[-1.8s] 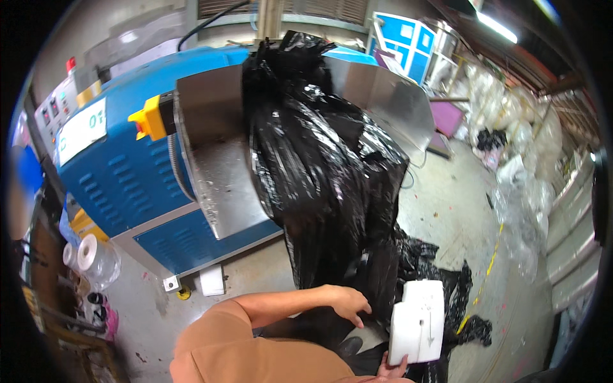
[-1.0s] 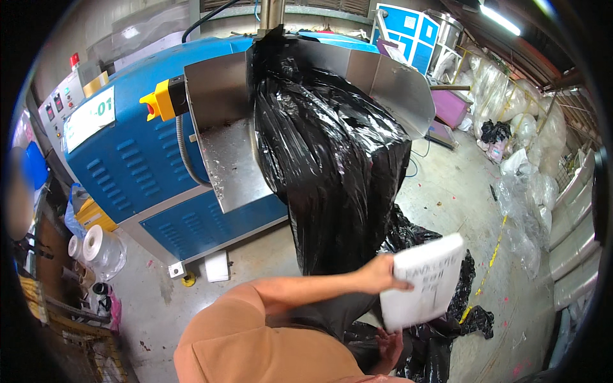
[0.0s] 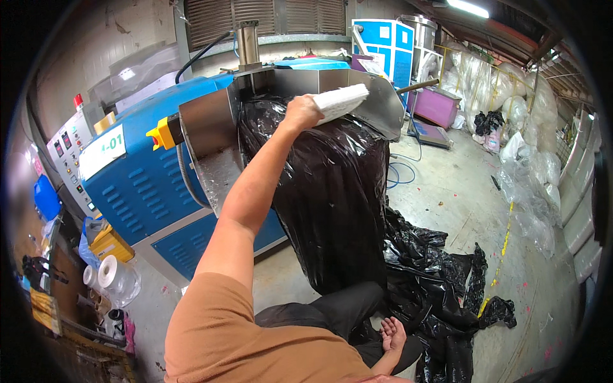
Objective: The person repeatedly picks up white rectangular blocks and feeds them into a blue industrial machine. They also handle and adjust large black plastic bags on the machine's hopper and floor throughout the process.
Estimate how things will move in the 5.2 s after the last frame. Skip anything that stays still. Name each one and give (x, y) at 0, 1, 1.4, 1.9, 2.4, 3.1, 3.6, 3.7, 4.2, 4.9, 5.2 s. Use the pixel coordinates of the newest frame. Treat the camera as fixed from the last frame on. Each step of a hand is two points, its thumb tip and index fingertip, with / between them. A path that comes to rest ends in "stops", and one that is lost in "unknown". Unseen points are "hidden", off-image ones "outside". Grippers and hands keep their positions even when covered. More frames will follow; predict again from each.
white foam block: (337, 102) (263, 92) (263, 93) (264, 93) (252, 88) (223, 78) (272, 89) (277, 87) (284, 100) (282, 106) (280, 84)
large black plastic sheet: (333, 196) (331, 195) (326, 196) (323, 191) (316, 181) (298, 168) (324, 187) (324, 185) (329, 185) (338, 190) (329, 181)
left hand: (322, 117)/(314, 105) (262, 84)/(254, 76) (257, 87)/(249, 75) (261, 88)/(254, 79) (265, 31)/(255, 21) (215, 34)/(211, 16) (267, 74)/(261, 60) (273, 75)/(268, 61) (296, 94)/(297, 83) (291, 103)/(292, 94) (277, 84)/(274, 71)

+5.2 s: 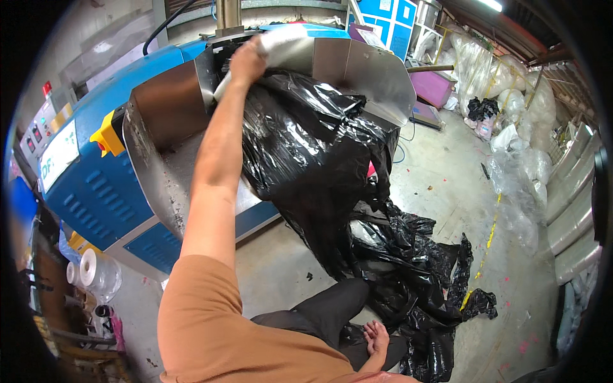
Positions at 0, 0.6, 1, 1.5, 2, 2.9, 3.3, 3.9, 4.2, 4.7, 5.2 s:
white foam block: (263, 53) (267, 57) (271, 24) (414, 22) (526, 198) (534, 154) (509, 122) (463, 73) (446, 70) (431, 67) (416, 67)
large black plastic sheet: (316, 168) (318, 173) (328, 178) (372, 194) stops
left hand: (260, 53)/(256, 37) (265, 59)/(263, 45) (247, 36)/(244, 20) (379, 27)/outside (492, 205)/(515, 177) (527, 157)/(534, 150) (504, 126)/(508, 119) (463, 77)/(461, 70) (449, 73)/(443, 68) (435, 69)/(428, 66) (419, 69)/(413, 66)
right hand: (377, 323)/(373, 320) (378, 327)/(375, 324) (373, 321)/(370, 317) (356, 316)/(351, 313) (425, 356)/(416, 354) (502, 278)/(499, 278) (488, 212)/(484, 215) (468, 160)/(467, 163) (448, 134)/(447, 137) (433, 119)/(432, 123) (424, 117)/(423, 120)

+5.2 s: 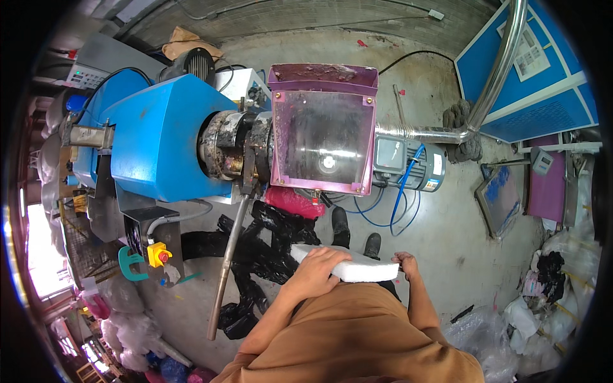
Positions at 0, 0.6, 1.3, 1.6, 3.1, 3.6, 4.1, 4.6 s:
white foam block: (351, 265) (354, 258) (383, 256) (384, 257) (393, 263) (398, 266) (392, 264) (312, 259)
left hand: (334, 275)/(348, 258) (339, 270)/(353, 251) (365, 272)/(378, 251) (368, 274)/(380, 252) (375, 280)/(388, 259) (380, 283)/(393, 262) (371, 282)/(382, 261) (306, 287)/(291, 272)
right hand: (400, 255)/(395, 255) (401, 256)/(395, 255) (414, 240)/(409, 240) (416, 244)/(411, 244) (418, 243)/(411, 244) (422, 234)/(417, 235) (395, 126)/(412, 95) (358, 88)/(367, 63)

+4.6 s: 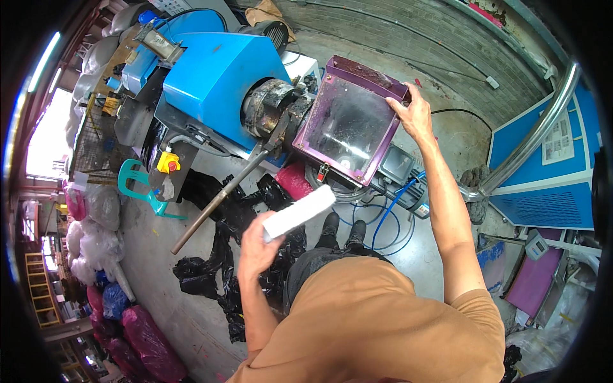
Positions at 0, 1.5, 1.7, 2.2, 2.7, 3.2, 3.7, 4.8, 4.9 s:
white foam block: (298, 214) (246, 219) (252, 215) (305, 234) (311, 305) (298, 343) (280, 375) (194, 359) (192, 357)
left hand: (281, 236)/(275, 216) (243, 245)/(225, 234) (248, 241)/(231, 228) (285, 251)/(280, 234) (294, 303)/(305, 298) (286, 343)/(292, 340) (271, 379)/(271, 373) (196, 361)/(191, 356) (193, 359)/(188, 354)
right hand: (390, 99)/(405, 85) (387, 94)/(403, 87) (388, 95)/(405, 89) (407, 128)/(429, 114) (387, 284)/(392, 283) (381, 275)/(380, 275) (370, 315)/(369, 310) (205, 360)/(195, 354) (202, 357)/(193, 351)

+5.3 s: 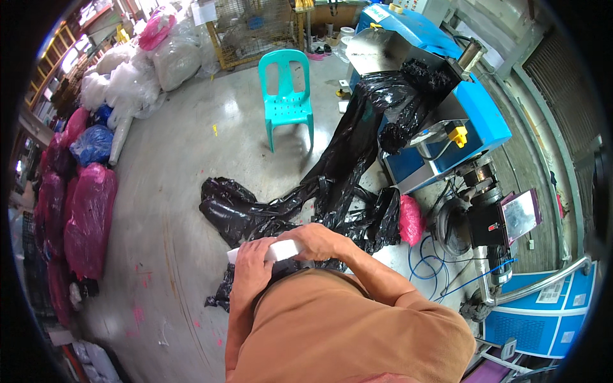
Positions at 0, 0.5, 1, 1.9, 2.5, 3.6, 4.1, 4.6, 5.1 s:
white foam block: (268, 252) (255, 157) (336, 63) (410, 72) (427, 72) (439, 77) (437, 75) (441, 26) outside
large black plastic sheet: (343, 163) (343, 163) (343, 163) (343, 163) (381, 138) (389, 125) (393, 113) (399, 44) (399, 44)
teal plastic chair: (287, 101) (287, 101) (287, 101) (287, 101) (287, 101) (258, 88) (255, 77) (263, 68) (263, 68)
left hand: (269, 260)/(273, 240) (249, 167)/(246, 140) (220, 97)/(221, 80) (284, 56)/(286, 46) (285, 56)/(286, 42) (245, 74)/(234, 73) (249, 75)/(234, 71) (297, 28)/(291, 22) (306, 8)/(301, 4)
right hand: (295, 257)/(281, 242) (277, 168)/(274, 154) (341, 79)/(353, 70) (405, 79)/(414, 74) (425, 80)/(435, 77) (430, 80)/(440, 81) (424, 80)/(435, 79) (425, 27)/(430, 39) outside

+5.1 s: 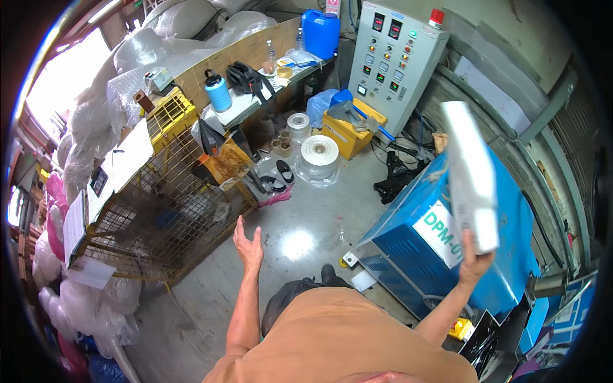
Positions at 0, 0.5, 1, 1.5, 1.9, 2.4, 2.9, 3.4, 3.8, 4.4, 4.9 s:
white foam block: (471, 177) (357, 156) (397, 130) (405, 113) (407, 114) (405, 119) (401, 121) (390, 135) (346, 191) (282, 253) (319, 343)
left hand: (258, 230)/(240, 216) (283, 162)/(270, 150) (353, 99)/(350, 101) (384, 60)/(384, 62) (390, 56)/(386, 57) (389, 56)/(387, 57) (393, 65)/(385, 65) (377, 139)/(376, 142) (345, 182)/(351, 188) (300, 240)/(306, 257) (347, 330)/(352, 341)
right hand: (467, 234)/(479, 223) (378, 178)/(378, 157) (407, 148)/(412, 137) (410, 122)/(417, 119) (409, 121)/(417, 121) (406, 125)/(415, 126) (401, 127)/(410, 128) (381, 142)/(392, 147) (324, 195)/(335, 205) (258, 241)/(259, 256) (286, 332)/(289, 347)

